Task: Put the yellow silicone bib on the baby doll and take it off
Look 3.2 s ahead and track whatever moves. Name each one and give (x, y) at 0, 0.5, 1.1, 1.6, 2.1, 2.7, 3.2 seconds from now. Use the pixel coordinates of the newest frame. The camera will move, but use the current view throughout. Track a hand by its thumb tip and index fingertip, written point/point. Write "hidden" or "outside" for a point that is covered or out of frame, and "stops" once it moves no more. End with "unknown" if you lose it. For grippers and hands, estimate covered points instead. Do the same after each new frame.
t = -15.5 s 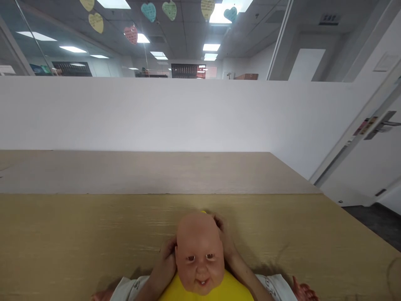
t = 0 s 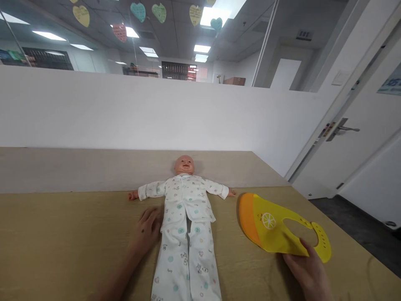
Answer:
yellow silicone bib: (277, 227) (265, 254) (198, 264) (193, 198) (188, 188) (187, 190) (187, 196)
baby doll in white pajamas: (187, 199) (187, 199) (187, 199) (187, 199) (187, 199) (187, 199) (184, 164)
left hand: (156, 221)/(160, 213) (181, 252)/(183, 235) (145, 219)/(174, 239) (165, 177)/(173, 179) (174, 164)/(173, 167) (174, 172)/(178, 171) (170, 172)/(176, 169)
right hand: (295, 243)/(289, 235) (291, 234)/(277, 220) (243, 218)/(221, 203) (220, 154)/(209, 152) (200, 155)/(198, 153) (197, 167)/(195, 165) (196, 170)/(193, 172)

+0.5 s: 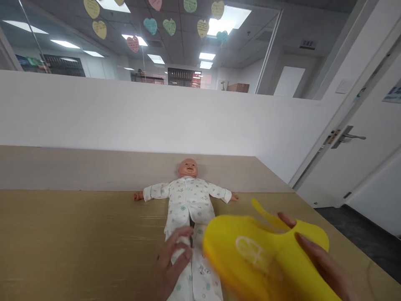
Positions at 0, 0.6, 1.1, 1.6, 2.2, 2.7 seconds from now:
yellow silicone bib: (266, 257) (201, 261) (197, 199) (191, 190) (190, 193) (190, 199)
baby doll in white pajamas: (189, 198) (189, 198) (189, 198) (189, 198) (189, 198) (188, 167)
left hand: (185, 251)/(187, 236) (153, 216)/(178, 237) (171, 177)/(178, 181) (179, 166)/(177, 169) (177, 174)/(181, 174) (174, 174)/(179, 172)
right hand: (292, 237)/(279, 225) (245, 218)/(224, 204) (224, 158)/(213, 155) (203, 159)/(201, 157) (200, 170)/(198, 168) (199, 173)/(196, 175)

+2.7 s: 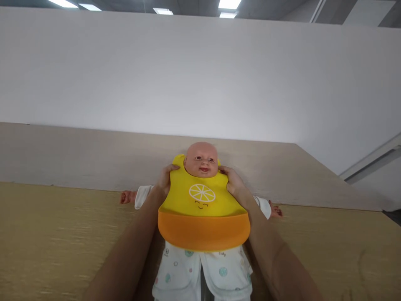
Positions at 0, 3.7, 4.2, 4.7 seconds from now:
yellow silicone bib: (202, 206) (207, 213) stops
left hand: (179, 170)/(188, 166) (190, 167)/(189, 167) stops

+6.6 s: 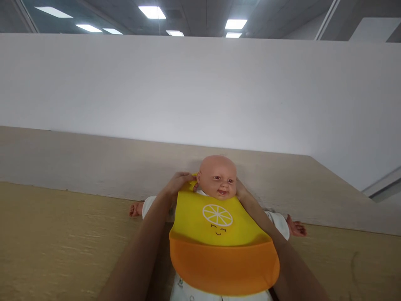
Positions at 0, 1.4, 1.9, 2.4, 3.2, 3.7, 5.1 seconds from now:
yellow silicone bib: (220, 232) (220, 232) (219, 231) (218, 232) (216, 230) (214, 228) (215, 225)
left hand: (199, 179)/(197, 184) (196, 178)/(187, 185) (195, 177)/(191, 181) (196, 180)/(201, 180) (196, 181)/(199, 184) (194, 183)/(196, 181) (193, 184)/(197, 185)

